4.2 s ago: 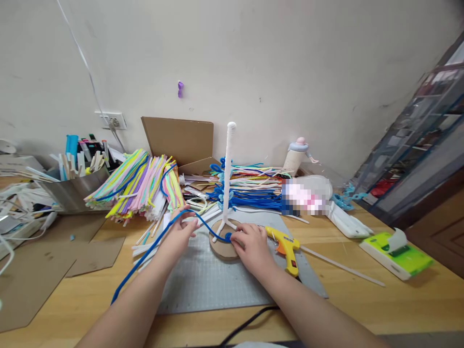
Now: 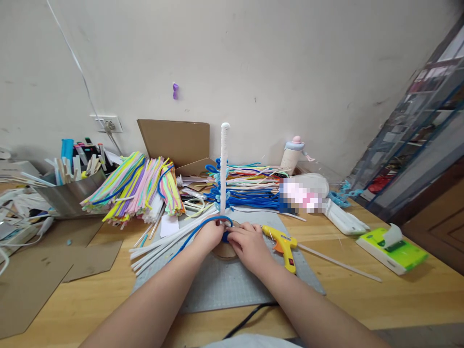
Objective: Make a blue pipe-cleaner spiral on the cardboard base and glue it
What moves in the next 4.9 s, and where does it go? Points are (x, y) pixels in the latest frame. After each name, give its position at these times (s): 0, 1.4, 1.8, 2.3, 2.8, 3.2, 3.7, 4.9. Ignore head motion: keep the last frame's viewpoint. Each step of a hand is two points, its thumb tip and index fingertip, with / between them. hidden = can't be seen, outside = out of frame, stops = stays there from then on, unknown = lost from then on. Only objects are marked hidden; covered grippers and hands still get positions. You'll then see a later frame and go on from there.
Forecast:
blue pipe cleaner: (197, 228) (188, 256) (187, 259) (187, 253) (188, 252) (183, 252) (185, 255) (187, 252)

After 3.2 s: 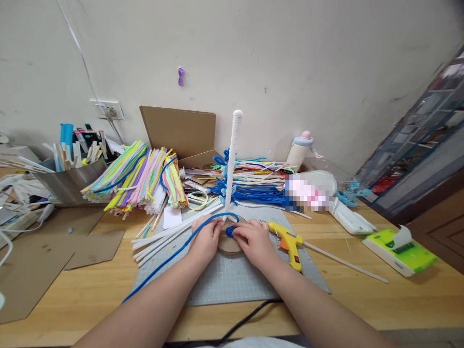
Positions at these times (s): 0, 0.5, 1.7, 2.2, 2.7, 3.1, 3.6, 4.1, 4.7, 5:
blue pipe cleaner: (186, 245) (188, 247) (190, 245) (184, 245) (229, 225) (210, 267) (211, 269) (209, 275) (219, 285) (220, 283)
left hand: (222, 223)/(224, 223) (226, 227)/(225, 230) (227, 227)/(228, 231) (209, 212)/(210, 224) (221, 268)/(220, 266) (231, 236)/(238, 236) (226, 242)/(237, 237) (231, 243)/(237, 237) (231, 245)/(238, 241) (229, 244)/(236, 245)
right hand: (235, 235)/(231, 237) (235, 235)/(231, 238) (235, 235)/(231, 238) (236, 234)/(231, 238) (235, 235)/(231, 237) (235, 234)/(231, 237) (241, 235)/(231, 236) (241, 229)/(231, 220) (249, 240)/(238, 240) (250, 243)/(240, 245)

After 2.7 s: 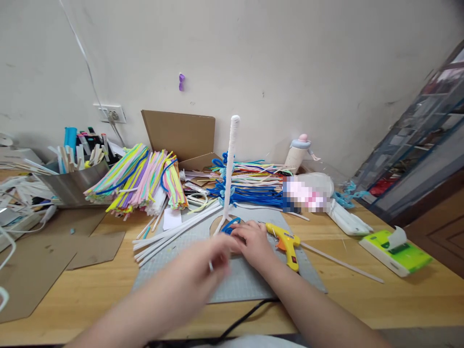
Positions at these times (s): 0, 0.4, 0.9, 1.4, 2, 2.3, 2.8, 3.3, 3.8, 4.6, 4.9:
blue pipe cleaner: (228, 226) (209, 268) (210, 269) (208, 275) (218, 284) (218, 283) (219, 282) (218, 279) (220, 277) stops
left hand: (220, 267)/(219, 267) (229, 236)/(236, 236) (225, 243)/(235, 238) (230, 244)/(236, 238) (230, 246)/(236, 242) (228, 244)/(234, 246) (228, 252)/(236, 242) (231, 247)/(235, 240) (227, 251)/(235, 244) (227, 247)/(235, 242) (227, 244)/(233, 243)
right hand: (234, 236)/(230, 238) (234, 235)/(229, 238) (240, 236)/(230, 237) (239, 230)/(230, 221) (247, 241)/(236, 241) (248, 243)/(238, 246) (247, 248)/(234, 247) (245, 247)/(238, 246) stops

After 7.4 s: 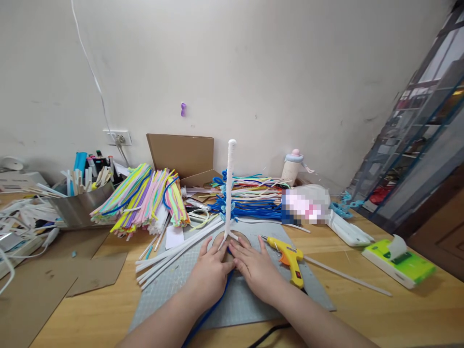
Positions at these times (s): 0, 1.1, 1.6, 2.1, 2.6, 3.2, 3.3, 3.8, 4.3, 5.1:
blue pipe cleaner: (220, 299) (204, 302) (178, 306) (174, 296) (232, 267) (233, 264) (234, 262) (234, 262) (232, 267) (228, 293)
left hand: (231, 268)/(240, 265) (197, 312)/(207, 299) unknown
right hand: (236, 259)/(227, 245) (230, 270)/(226, 248) (230, 270)/(226, 249) (229, 272)/(225, 249) (230, 272)/(226, 249) (242, 276)/(230, 241) (246, 278)/(231, 239) (251, 262)/(236, 254) (245, 269)/(235, 265) (248, 269)/(240, 267)

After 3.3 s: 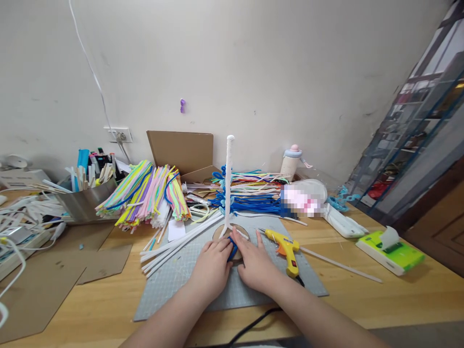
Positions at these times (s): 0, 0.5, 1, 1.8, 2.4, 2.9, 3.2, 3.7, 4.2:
blue pipe cleaner: (233, 252) (233, 251) (231, 256) (227, 279) (226, 282) (223, 279) (223, 276) (223, 281) (222, 281)
left hand: (230, 263)/(237, 244) (230, 262)/(238, 246) (228, 252)/(236, 253) (235, 241)/(236, 246) stops
right hand: (244, 266)/(230, 231) (249, 252)/(235, 245) (244, 258)/(234, 254) (246, 258)/(239, 256) (245, 256)/(241, 256) (243, 255)/(240, 256) (248, 250)/(241, 247) (251, 255)/(239, 243) (244, 255)/(236, 248)

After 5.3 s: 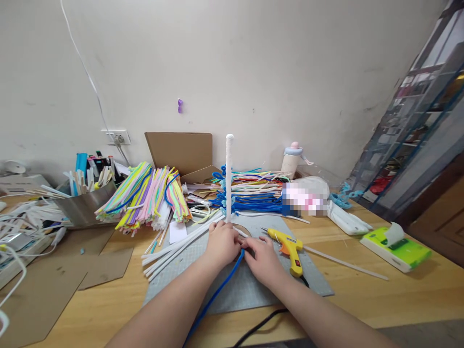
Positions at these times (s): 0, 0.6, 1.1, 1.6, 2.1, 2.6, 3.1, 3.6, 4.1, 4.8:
blue pipe cleaner: (219, 288) (214, 293) (220, 290) (218, 291) (220, 285) (228, 287) (223, 275) (213, 272) (212, 276) (212, 277)
yellow hot glue gun: (291, 247) (291, 247) (291, 247) (291, 247) (286, 243) (291, 245) (298, 231) (269, 238) (264, 237) (267, 241)
left hand: (237, 240)/(238, 246) (234, 243)/(238, 247) (231, 253)/(244, 245) (233, 249)/(243, 247) (230, 245)/(239, 239) (236, 251)/(244, 244) (242, 239)/(247, 237) (235, 231)/(240, 232) stops
right hand: (248, 251)/(241, 251) (247, 253)/(242, 252) (247, 251)/(242, 251) (247, 251)/(241, 252) (275, 239)/(272, 242) (293, 253)/(296, 258) (293, 234)/(286, 236) (261, 242)/(265, 253) (255, 241)/(259, 250) (261, 245)/(263, 254)

